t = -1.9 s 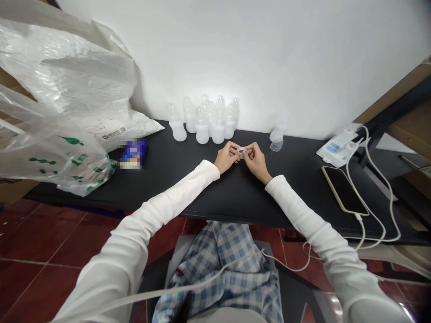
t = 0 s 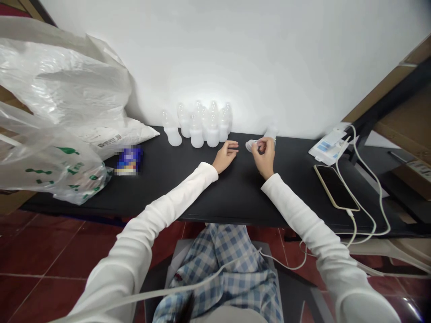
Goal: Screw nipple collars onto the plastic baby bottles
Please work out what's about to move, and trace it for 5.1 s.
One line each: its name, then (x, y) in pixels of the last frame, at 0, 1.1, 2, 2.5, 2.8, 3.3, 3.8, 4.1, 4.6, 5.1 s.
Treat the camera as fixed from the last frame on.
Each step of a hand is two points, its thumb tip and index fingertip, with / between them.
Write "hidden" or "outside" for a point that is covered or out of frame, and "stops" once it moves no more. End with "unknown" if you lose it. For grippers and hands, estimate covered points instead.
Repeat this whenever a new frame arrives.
frosted plastic baby bottle: (270, 134) (242, 146) (226, 156) (226, 155) (227, 154) (227, 152) (230, 154) (233, 155) (234, 156) (228, 150)
bottle collar with nipple: (251, 145) hidden (238, 154) (239, 152) (240, 154) (239, 151) (241, 154) (241, 155) (242, 155) (238, 149)
left hand: (236, 152)/(237, 145) (245, 154)/(240, 141) (225, 147)/(226, 150) (230, 152)/(228, 149) (231, 163)/(231, 146) (231, 161)/(230, 144) (232, 162)/(234, 146) (231, 157)/(236, 147) (233, 158)/(238, 148) (228, 155)/(231, 141)

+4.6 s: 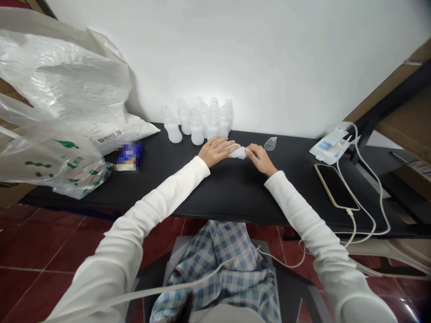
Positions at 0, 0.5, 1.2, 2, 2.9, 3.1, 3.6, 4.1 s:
frosted plastic baby bottle: (234, 153) (228, 147) (227, 150) (235, 156) (186, 134) (181, 133) (184, 135) (184, 135)
bottle collar with nipple: (242, 153) (238, 146) (238, 149) (245, 156) (185, 124) stops
clear bottle cap: (271, 144) (269, 145) (247, 148) (251, 156) (184, 116) stops
left hand: (233, 155)/(238, 146) (229, 153)/(231, 139) (230, 157)/(230, 141) (234, 159)/(239, 147) (198, 136)/(182, 131) (188, 136)/(173, 133) (187, 143)/(178, 133) (233, 156)/(239, 150)
right hand: (244, 149)/(245, 158) (266, 142)/(270, 140) (245, 147)/(243, 144) (253, 141)/(249, 159) (248, 144)/(245, 156) (247, 145)/(244, 157) (247, 147)/(244, 158) (242, 151)/(244, 157)

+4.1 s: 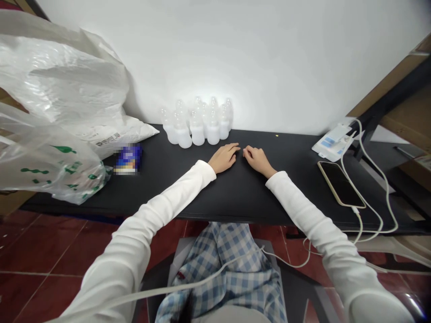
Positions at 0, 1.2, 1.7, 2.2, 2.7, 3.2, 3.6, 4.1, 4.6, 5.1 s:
frosted plastic baby bottle: (213, 134) (213, 134) (215, 133) (241, 145) (242, 152) (238, 151) (236, 150) (232, 147) (232, 147) (235, 136)
translucent collar ring: (213, 123) (213, 123) (214, 124) (251, 145) (256, 150) (253, 151) (250, 149) (247, 147) (246, 146) (261, 137)
clear bottle cap: (213, 114) (213, 114) (214, 115) (259, 145) (261, 150) (259, 151) (255, 149) (255, 148) (255, 147) (268, 140)
left hand: (234, 155)/(240, 149) (222, 145)/(218, 126) (222, 139)/(209, 125) (234, 152)/(240, 138) (242, 159)/(243, 145) (243, 153)/(237, 147) (236, 138)/(232, 145) (228, 131)/(228, 143) (229, 134)/(228, 142) (230, 137)/(230, 135)
right hand: (244, 150)/(245, 157) (244, 152)/(245, 157) (244, 152)/(245, 157) (270, 134)/(253, 150) (263, 135)/(260, 149) (263, 135)/(258, 151) (258, 138)/(254, 151) (248, 153)/(248, 141) (248, 149)/(247, 144) (260, 141)/(265, 132)

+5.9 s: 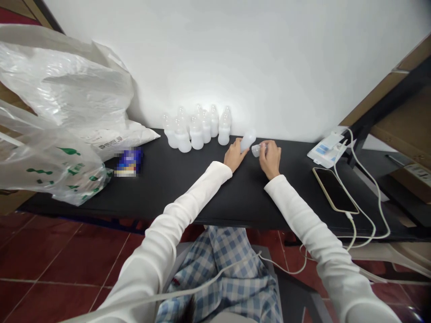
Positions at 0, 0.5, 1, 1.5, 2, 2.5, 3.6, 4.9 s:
translucent collar ring: (255, 151) (254, 152) (251, 153) (247, 152) (240, 152) (240, 152) (232, 151) (239, 152)
clear bottle cap: (263, 149) (263, 150) (259, 152) (254, 152) (249, 152) (248, 153) (244, 151) (277, 149)
clear silicone nipple: hidden hidden hidden hidden hidden hidden (236, 151) (246, 153)
left hand: (248, 149)/(244, 142) (239, 144)/(240, 140) (252, 148)/(251, 154) (246, 149)/(244, 154) (243, 146)/(237, 153) (240, 146)/(237, 152) (233, 144)/(232, 148) (238, 144)/(236, 151)
right hand: (262, 143)/(259, 146) (260, 145)/(260, 147) (257, 144)/(261, 151) (251, 145)/(258, 154) (243, 154)/(247, 152) (244, 157)/(243, 151) (250, 156)/(239, 158) (277, 145)/(281, 145)

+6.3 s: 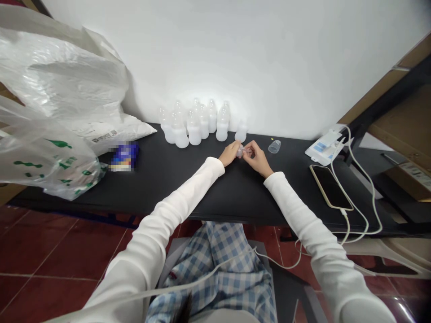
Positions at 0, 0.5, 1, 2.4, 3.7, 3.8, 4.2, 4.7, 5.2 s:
clear silicone nipple: (244, 152) (253, 144) (258, 149) (258, 149) hidden hidden hidden hidden hidden
frosted plastic baby bottle: (222, 131) (222, 131) (222, 131) (222, 131) (231, 139) (232, 140) (232, 141) (227, 134) (244, 132)
nipple collar with clear cap: (223, 116) (223, 116) (223, 116) (224, 116) (250, 145) (250, 145) (251, 146) (251, 151) (246, 154)
left hand: (241, 141)/(241, 149) (237, 136)/(238, 147) (243, 151)/(238, 147) (228, 138)/(220, 129) unknown
right hand: (242, 152)/(246, 152) (255, 148)/(250, 144) (264, 146)/(263, 140) (268, 140)/(267, 138) (250, 147)/(249, 146) (252, 149)/(248, 144) (251, 146)/(252, 143) (250, 154)/(248, 143) (247, 152)/(244, 137)

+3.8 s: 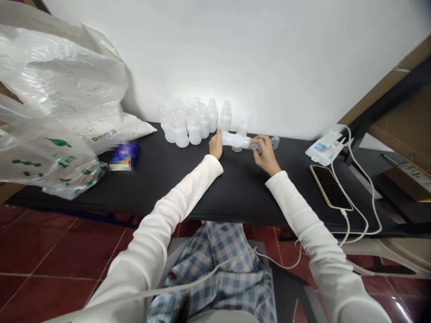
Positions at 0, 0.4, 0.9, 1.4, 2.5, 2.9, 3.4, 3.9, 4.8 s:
frosted plastic baby bottle: (232, 140) (232, 141) (228, 133) (245, 131) (253, 133) stops
nipple collar with clear cap: (251, 144) (252, 146) (251, 150) (247, 154) (231, 137) (235, 135) (240, 138) (254, 144) (243, 144)
left hand: (222, 127)/(225, 136) (222, 127)/(225, 136) (213, 124)/(220, 138) (244, 143)/(236, 131) (238, 138)/(231, 132) (238, 139)/(233, 129) (244, 143)/(241, 130) (250, 144)/(247, 144) (240, 138)/(234, 145)
right hand: (253, 149)/(249, 144) (252, 146)/(252, 143) (250, 154)/(248, 143) (247, 151)/(245, 137) (252, 140)/(250, 131) (251, 140)/(248, 130) (252, 139)/(250, 133) (257, 137)/(254, 140) (243, 140)/(245, 144)

